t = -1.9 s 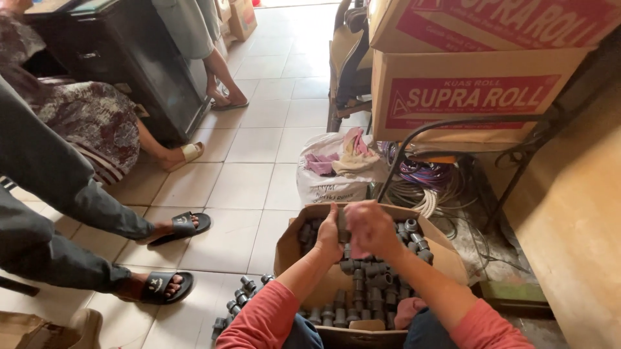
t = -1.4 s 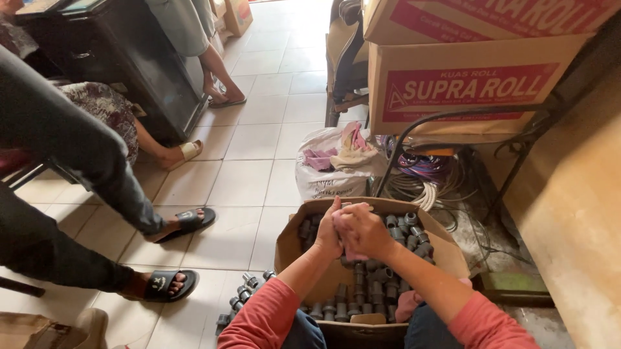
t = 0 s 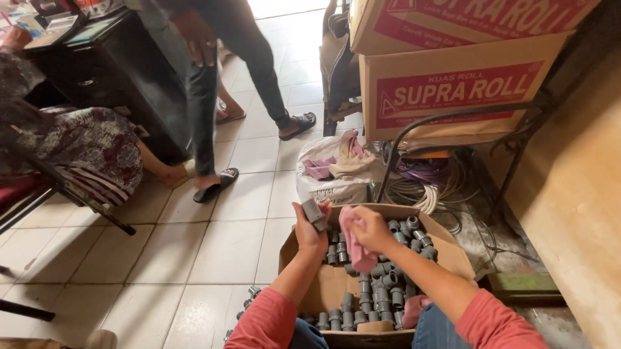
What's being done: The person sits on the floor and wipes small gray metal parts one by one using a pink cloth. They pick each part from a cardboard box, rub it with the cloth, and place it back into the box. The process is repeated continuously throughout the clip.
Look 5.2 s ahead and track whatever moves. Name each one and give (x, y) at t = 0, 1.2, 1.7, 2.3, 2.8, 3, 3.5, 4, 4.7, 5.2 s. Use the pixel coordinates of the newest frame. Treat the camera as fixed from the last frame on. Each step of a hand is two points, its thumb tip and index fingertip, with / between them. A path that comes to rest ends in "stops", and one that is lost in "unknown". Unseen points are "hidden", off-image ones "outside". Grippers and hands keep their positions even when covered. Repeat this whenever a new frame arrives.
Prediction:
pink wiping cloth: (355, 242) (357, 222) (347, 219) (360, 215) (357, 215) (353, 220) (361, 215) (352, 219) (359, 212) (355, 219)
gray pipe fitting: (314, 213) (348, 223) (343, 209) (346, 218) (340, 217) (344, 221) (335, 222) (335, 218) (336, 219) (338, 223)
left hand: (296, 201)/(318, 201) (336, 206)/(350, 210) (329, 207)/(337, 204) (341, 207)/(348, 219) (326, 206)/(343, 206) (334, 206)/(343, 206) (321, 205)/(337, 213) (316, 203)/(337, 210) (318, 204)/(339, 210) (321, 203)/(335, 215)
right hand: (344, 224)/(350, 222) (351, 210)/(358, 209) (352, 216)/(352, 215) (353, 201)/(363, 206) (355, 207)/(361, 212) (350, 212)/(353, 215) (355, 202)/(364, 206) (351, 213)/(355, 216) (357, 205)/(362, 207) (350, 211)/(357, 216)

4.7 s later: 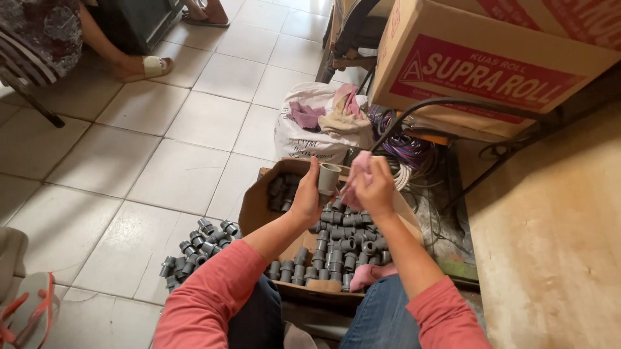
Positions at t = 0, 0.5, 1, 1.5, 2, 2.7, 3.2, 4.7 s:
pink wiping cloth: (356, 179) (352, 187) (338, 200) (341, 211) (345, 216) (331, 178) (339, 203) (338, 190)
gray pipe fitting: (328, 180) (328, 185) (329, 189) (323, 190) (331, 185) (329, 175) (327, 167) hidden
left hand: (314, 159)/(333, 171) (317, 158)/(328, 175) (329, 168)/(325, 177) (324, 168)/(318, 173) (339, 188)/(339, 174) (307, 160)/(332, 161) (316, 163)/(317, 144) (332, 170)/(335, 157)
right hand: (356, 171)/(361, 175) (350, 176)/(356, 184) (341, 178)/(345, 184) (328, 206)/(339, 198) (344, 198)/(349, 165) (327, 192)/(322, 186) (344, 168)/(341, 163) (335, 184)/(342, 185)

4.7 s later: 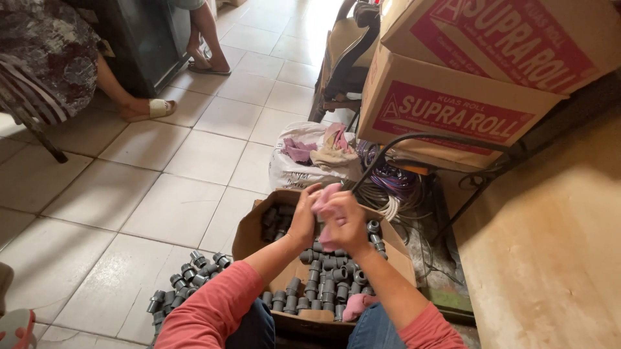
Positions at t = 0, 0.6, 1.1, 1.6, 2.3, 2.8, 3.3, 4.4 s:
pink wiping cloth: (327, 211) (336, 221) (350, 223) (353, 214) (355, 216) (347, 223) (361, 206) (370, 240)
gray pipe fitting: hidden (323, 224) (344, 207) (340, 206) (344, 215) (338, 216) (336, 215) hidden
left hand: (321, 195)/(324, 183) (318, 193)/(319, 182) (344, 209)/(344, 207) (327, 201)/(344, 203) (337, 206)/(347, 217) (333, 202)/(341, 218) (331, 197)/(336, 225) (177, 307)/(177, 320)
right hand: (324, 206)/(330, 207) (330, 200)/(335, 203) (358, 186)/(361, 191) (363, 186)/(367, 190) (366, 196)/(357, 207) (362, 200)/(354, 206) (366, 187)/(363, 194) (376, 213)/(375, 219)

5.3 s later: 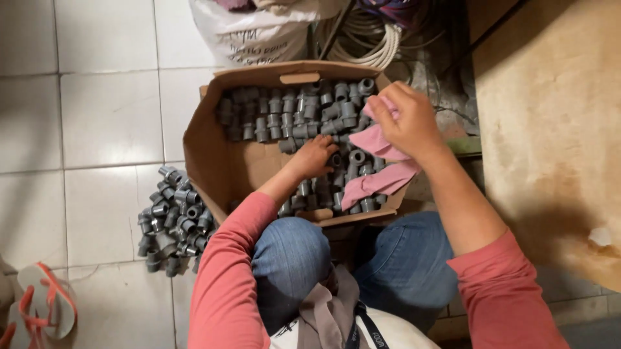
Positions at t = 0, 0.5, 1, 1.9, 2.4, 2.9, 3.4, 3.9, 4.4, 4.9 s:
pink wiping cloth: (376, 136) (328, 113) (348, 69) (254, 146) (259, 134) (251, 150) (251, 131) (258, 130) (263, 128) (258, 143)
gray pipe fitting: (334, 158) (334, 119) (333, 51) hidden hidden hidden hidden hidden (260, 142) (253, 141)
left hand: (331, 173)/(332, 153) (320, 108)/(316, 91) (350, 59)/(336, 55) (228, 93)/(272, 101) (248, 97)/(270, 104) (216, 103)/(268, 112) (242, 93)/(263, 99) (232, 99)/(273, 103) (250, 102)/(267, 112) (240, 100)/(258, 109)
right hand: (372, 98)/(380, 108) (355, 86)/(351, 83) (363, 42)/(346, 42) (254, 148)/(259, 159) (260, 128)/(263, 126) (247, 162)/(241, 150) (246, 156)/(246, 154) (248, 148)/(252, 145) (257, 118)/(269, 117) (257, 122)/(249, 122)

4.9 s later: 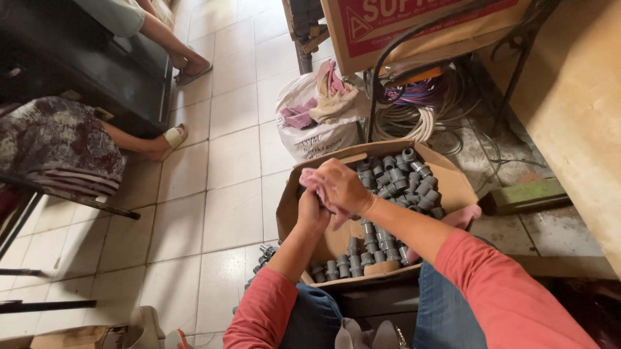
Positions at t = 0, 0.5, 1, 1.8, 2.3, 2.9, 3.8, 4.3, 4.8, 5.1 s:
pink wiping cloth: (319, 190) (324, 174) (322, 165) (311, 177) (330, 172) (314, 189) (323, 177) (336, 170) (311, 196) (318, 184)
gray pipe fitting: (321, 199) (320, 190) (324, 183) (318, 198) (314, 186) (318, 190) (323, 197) (324, 189) stops
left hand: (310, 172)/(323, 176) (306, 161)/(319, 164) (308, 169)/(321, 167) (295, 163)/(312, 168) (300, 163)/(312, 174) (305, 167)/(314, 170) (295, 171)/(323, 171) (295, 171)/(331, 173) (294, 177)/(326, 187) (304, 172)/(328, 172)
right hand: (317, 176)/(312, 178) (325, 169)/(321, 167) (329, 157)/(330, 158) (311, 187)/(312, 183) (323, 171)/(325, 165) (312, 190)/(314, 182) (312, 179)/(320, 172) (334, 150)/(331, 166) (310, 203)/(312, 201) (314, 194)/(316, 194)

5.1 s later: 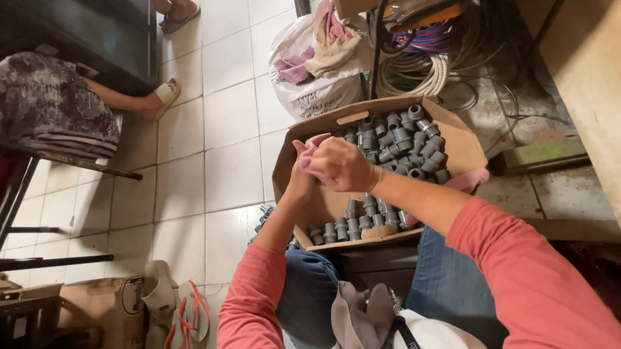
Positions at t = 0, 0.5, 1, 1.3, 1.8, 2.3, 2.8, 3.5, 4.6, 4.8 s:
pink wiping cloth: (310, 155) (333, 126) (318, 125) (323, 116) (318, 132) (321, 136) (349, 119) (330, 141) (325, 128) (332, 114)
gray pipe fitting: (319, 157) (319, 156) (313, 149) (305, 151) (327, 157) (333, 149) (340, 141) (333, 159) (328, 159) (319, 137)
left hand: (297, 140)/(324, 139) (296, 134)/(326, 134) (288, 138)/(320, 134) (285, 139)/(309, 140) (306, 135)/(328, 126) (321, 138)/(338, 132) (327, 144)/(341, 144) (324, 143)/(338, 158) (316, 145)/(327, 151) (313, 143)/(321, 138)
right hand: (306, 167)/(309, 166) (346, 116)/(329, 117) (324, 128)/(323, 134) (322, 124)/(316, 122) (309, 138)/(311, 131) (309, 129)/(317, 130) (364, 79)/(353, 112) (319, 138)/(325, 139) (319, 118)/(322, 121) (325, 126)/(331, 127)

